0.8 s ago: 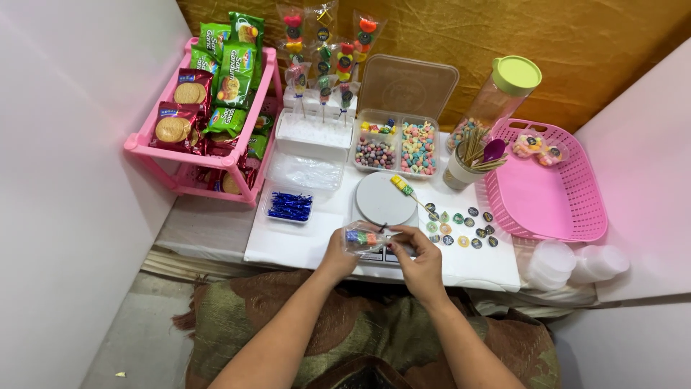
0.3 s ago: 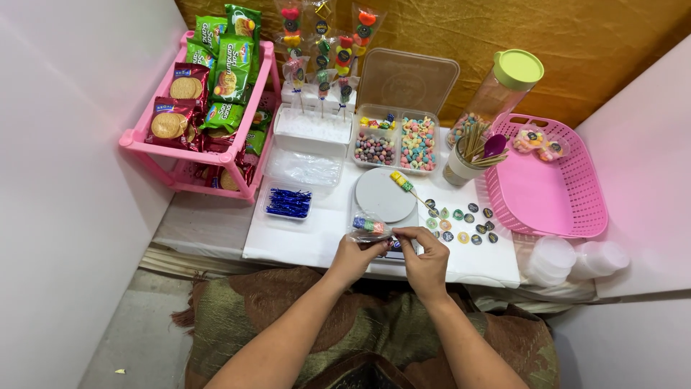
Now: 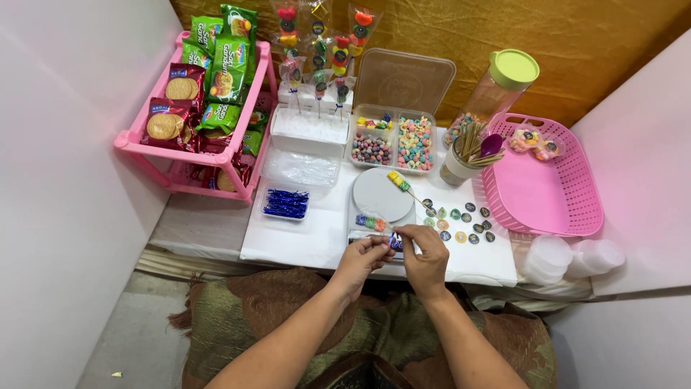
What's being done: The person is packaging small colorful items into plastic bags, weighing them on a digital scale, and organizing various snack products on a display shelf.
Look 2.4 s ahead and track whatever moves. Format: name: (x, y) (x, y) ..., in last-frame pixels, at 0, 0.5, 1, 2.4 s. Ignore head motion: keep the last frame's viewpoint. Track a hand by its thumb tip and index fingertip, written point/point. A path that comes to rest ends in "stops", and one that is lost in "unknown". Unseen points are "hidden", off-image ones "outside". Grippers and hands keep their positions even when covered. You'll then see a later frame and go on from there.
candy skewer in clear plastic bag: (370, 223) (366, 228) (335, 277) (369, 222)
left hand: (388, 246)/(392, 241) (383, 242)/(385, 242) (357, 257)/(356, 256) (390, 242)/(390, 239)
right hand: (401, 231)/(394, 231) (396, 235)/(387, 235) (371, 261)/(365, 269) (400, 234)/(390, 234)

